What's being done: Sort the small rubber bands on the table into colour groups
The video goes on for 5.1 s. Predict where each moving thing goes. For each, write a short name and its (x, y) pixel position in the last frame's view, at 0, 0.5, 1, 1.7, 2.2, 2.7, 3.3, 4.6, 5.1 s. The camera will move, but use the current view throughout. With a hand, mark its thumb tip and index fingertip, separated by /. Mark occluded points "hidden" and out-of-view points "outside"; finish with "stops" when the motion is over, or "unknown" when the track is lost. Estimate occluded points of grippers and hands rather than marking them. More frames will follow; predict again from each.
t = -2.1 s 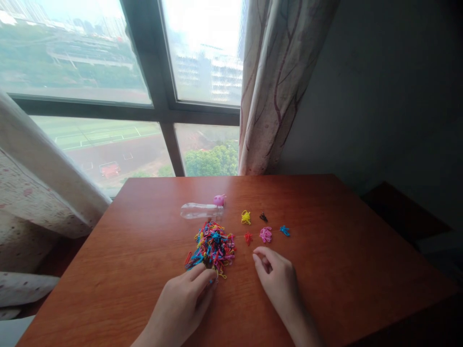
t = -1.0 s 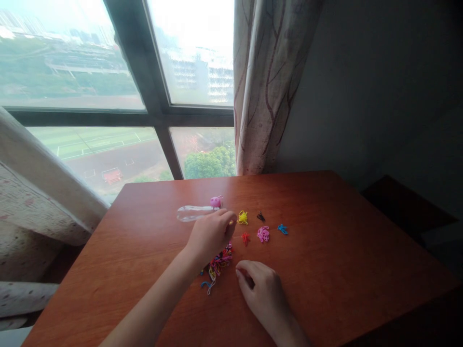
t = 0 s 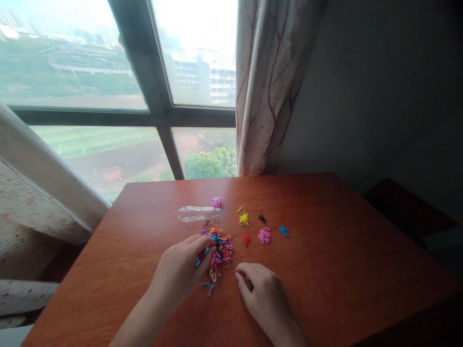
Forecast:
blue rubber band: (206, 285) (206, 285) (206, 285) (206, 285) (213, 288) (231, 271) (284, 231) hidden hidden
pink rubber band: (210, 292) (210, 292) (210, 292) (210, 292) (210, 292) (210, 292) (210, 292) (257, 248) (266, 231)
left hand: (212, 248)/(214, 250) (196, 287)/(204, 287) (195, 288)/(205, 289) (200, 288)/(207, 287) (206, 289)/(210, 292) (203, 292)/(206, 294) (204, 297)/(207, 298) (247, 247)/(248, 252) (262, 231)/(262, 234)
right hand: (242, 275)/(237, 281) (249, 219)/(242, 216) (244, 211)/(242, 214) (237, 279)/(227, 281) (222, 295)/(217, 291) (238, 273)/(235, 274) (288, 231)/(288, 231) (248, 277)/(242, 282) (247, 276)/(239, 280)

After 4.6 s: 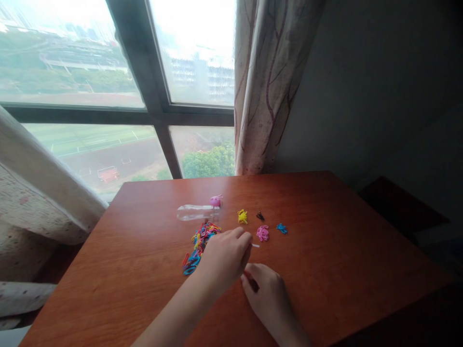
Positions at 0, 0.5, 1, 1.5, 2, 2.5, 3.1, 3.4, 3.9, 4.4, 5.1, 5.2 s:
pink rubber band: (255, 246) (265, 229) hidden hidden hidden hidden hidden hidden hidden hidden hidden hidden
red rubber band: hidden hidden hidden hidden hidden hidden (222, 264) (232, 255) hidden hidden hidden hidden
red rubber band: hidden hidden hidden hidden hidden hidden hidden hidden hidden (220, 275) (227, 266) (230, 264)
left hand: (245, 245)/(247, 249) (260, 229)/(260, 232) (212, 244)/(213, 244) (187, 261)/(189, 262) (196, 266)/(201, 263) (195, 265)/(200, 261) (200, 274)/(209, 268) (203, 277)/(212, 272) (202, 277)/(213, 272) (211, 279)/(217, 270) (207, 278)/(214, 276) (205, 278)/(215, 277)
right hand: (247, 274)/(241, 279) (246, 273)/(238, 277) (245, 274)/(238, 277) (238, 265)/(233, 253) (230, 266)/(221, 255) (231, 264)/(223, 254) (231, 270)/(220, 265) (241, 259)/(234, 251) (238, 261)/(235, 263) (224, 274)/(221, 278) (231, 267)/(228, 273) (233, 265)/(230, 271)

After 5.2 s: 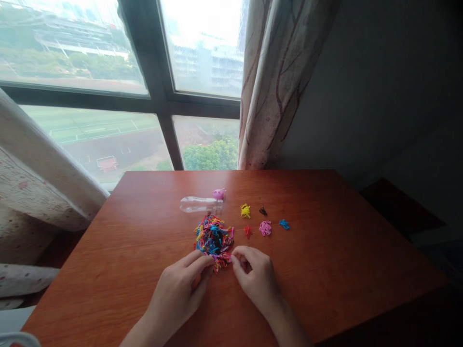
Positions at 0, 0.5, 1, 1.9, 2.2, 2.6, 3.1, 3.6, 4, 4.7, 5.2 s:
red rubber band: (232, 256) (247, 230) hidden hidden hidden hidden hidden hidden hidden hidden hidden
red rubber band: hidden hidden hidden hidden hidden hidden (211, 269) (211, 266) (244, 231) hidden hidden
left hand: (208, 269)/(217, 268) (200, 260)/(205, 254) (198, 261)/(206, 254) (206, 274)/(212, 273) (207, 276)/(212, 273) (208, 275)/(210, 277) (205, 274)/(211, 271) (206, 270)/(213, 270) (238, 233)/(240, 237) (213, 243)/(216, 242) (200, 266)/(206, 266)
right hand: (235, 257)/(232, 262) (253, 233)/(251, 234) (245, 247)/(240, 246) (236, 270)/(229, 274) (236, 270)/(228, 273) (235, 269)/(229, 271) (236, 269)/(230, 273) (236, 268)/(229, 272) (237, 270)/(229, 274) (232, 275)/(222, 269) (234, 269)/(229, 265)

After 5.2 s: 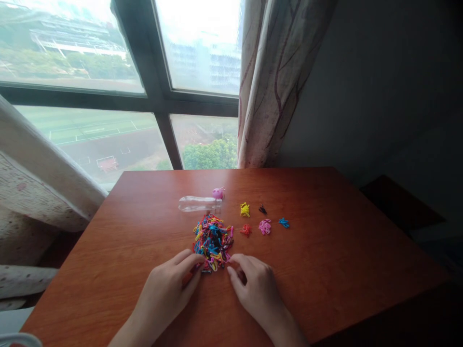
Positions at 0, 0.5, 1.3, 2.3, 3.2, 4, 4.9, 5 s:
black rubber band: hidden hidden (220, 270) (263, 213) hidden hidden hidden hidden
left hand: (199, 266)/(205, 265) (202, 270)/(211, 268) (212, 276)/(219, 269) (205, 271)/(213, 269) (201, 268)/(209, 267) (207, 272)/(215, 272) (221, 258)/(226, 256) (222, 256)/(226, 255)
right hand: (233, 269)/(229, 265) (231, 267)/(226, 270) (229, 274)/(224, 276) (268, 217)/(265, 219) (263, 229)/(259, 230) (243, 264)/(237, 268) stops

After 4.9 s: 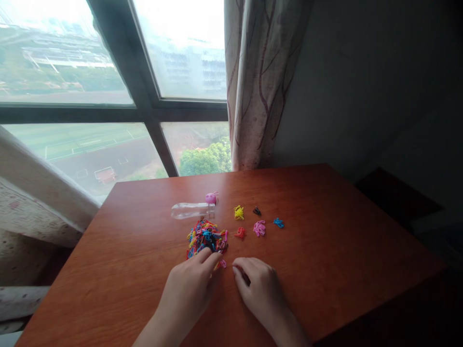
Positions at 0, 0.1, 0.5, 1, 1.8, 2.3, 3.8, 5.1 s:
red rubber band: hidden hidden hidden hidden (224, 243) (244, 229) hidden hidden
left hand: (216, 264)/(221, 262) (216, 262)/(221, 261) (211, 263)/(217, 262) (201, 265)/(204, 262) (220, 250)/(226, 250) (241, 233)/(243, 234) (196, 282)/(200, 288) (200, 287)/(203, 291)
right hand: (239, 268)/(234, 273) (240, 268)/(233, 272) (240, 268)/(234, 273) (240, 268)/(234, 272) (240, 269)/(233, 273) (240, 269)/(232, 272) (238, 268)/(232, 273) (222, 283)/(217, 291)

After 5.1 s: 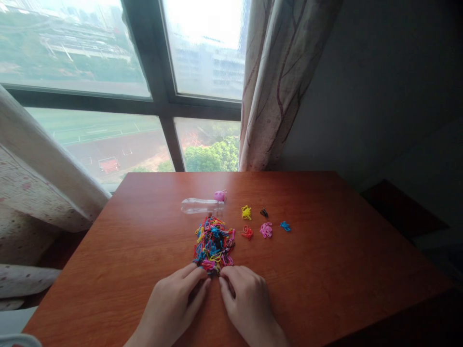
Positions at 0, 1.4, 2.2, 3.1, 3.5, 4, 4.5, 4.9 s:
black rubber band: (218, 274) (222, 275) (267, 214) hidden hidden hidden hidden hidden
red rubber band: hidden hidden hidden hidden hidden (206, 271) (209, 274) (249, 232)
left hand: (206, 281)/(209, 286) (206, 282)/(208, 285) (207, 281)/(210, 286) (199, 274)/(206, 266) (199, 272)/(204, 265) (203, 276)/(210, 268) (205, 276)/(211, 273) (245, 231)/(248, 234)
right hand: (227, 280)/(223, 287) (229, 280)/(224, 283) (272, 213)/(270, 216) (244, 265)/(239, 272) stops

